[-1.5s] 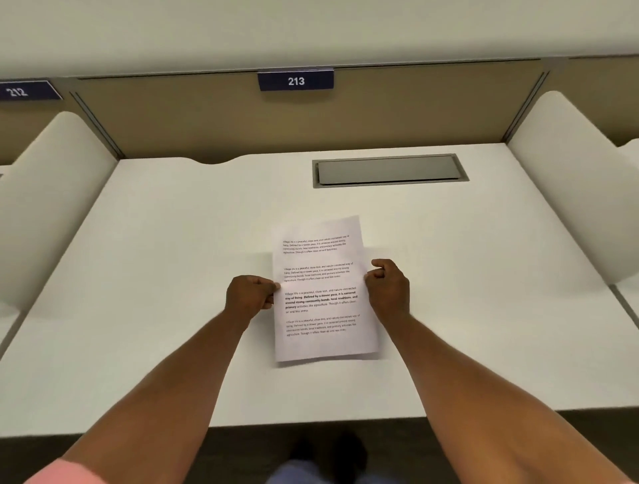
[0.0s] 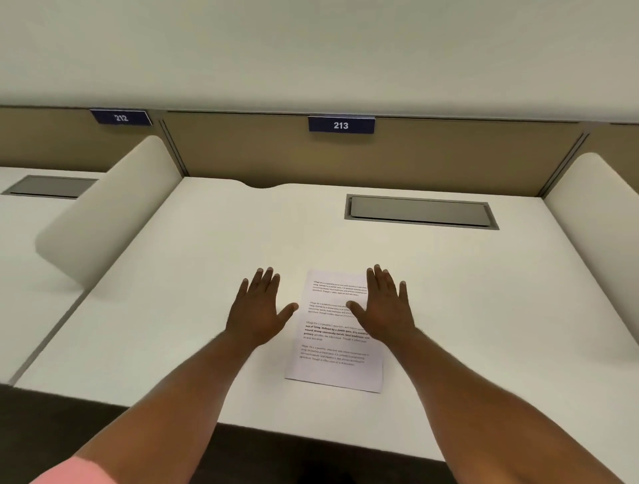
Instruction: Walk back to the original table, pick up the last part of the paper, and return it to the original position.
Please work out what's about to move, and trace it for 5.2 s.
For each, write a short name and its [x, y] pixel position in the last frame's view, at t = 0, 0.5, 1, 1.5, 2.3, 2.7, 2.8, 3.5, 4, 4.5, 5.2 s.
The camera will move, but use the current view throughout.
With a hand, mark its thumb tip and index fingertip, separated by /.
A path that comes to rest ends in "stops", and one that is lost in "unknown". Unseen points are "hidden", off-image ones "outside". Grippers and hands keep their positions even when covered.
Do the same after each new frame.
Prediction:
left hand: [293, 303]/[274, 274] [230, 309]/[202, 277] [86, 327]/[46, 298] outside outside outside outside outside outside outside outside
right hand: [350, 300]/[374, 269] [280, 297]/[298, 257] [145, 310]/[160, 265] outside outside outside outside outside outside outside outside

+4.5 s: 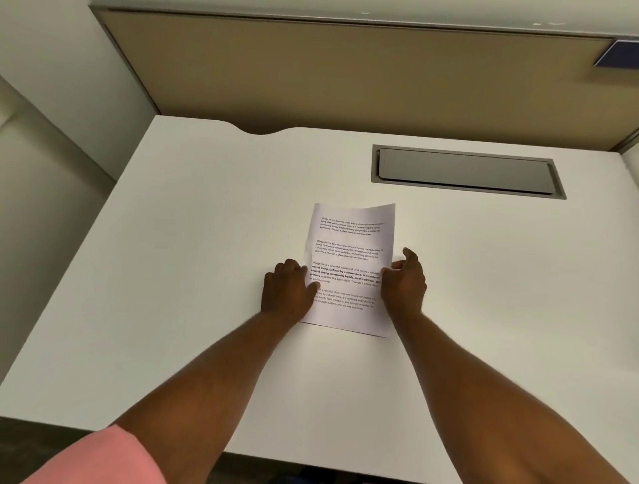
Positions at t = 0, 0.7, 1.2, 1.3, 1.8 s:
printed white paper sheet: [348, 267] [405, 268] [466, 302] [470, 312] [463, 328]
left hand: [315, 282]/[303, 274] [355, 264]/[352, 260] [423, 299]/[423, 298] [428, 309]/[429, 309] [427, 322]/[428, 324]
right hand: [390, 272]/[405, 252] [458, 277]/[460, 268] [525, 308]/[537, 300] [531, 318]/[542, 309] [519, 336]/[527, 323]

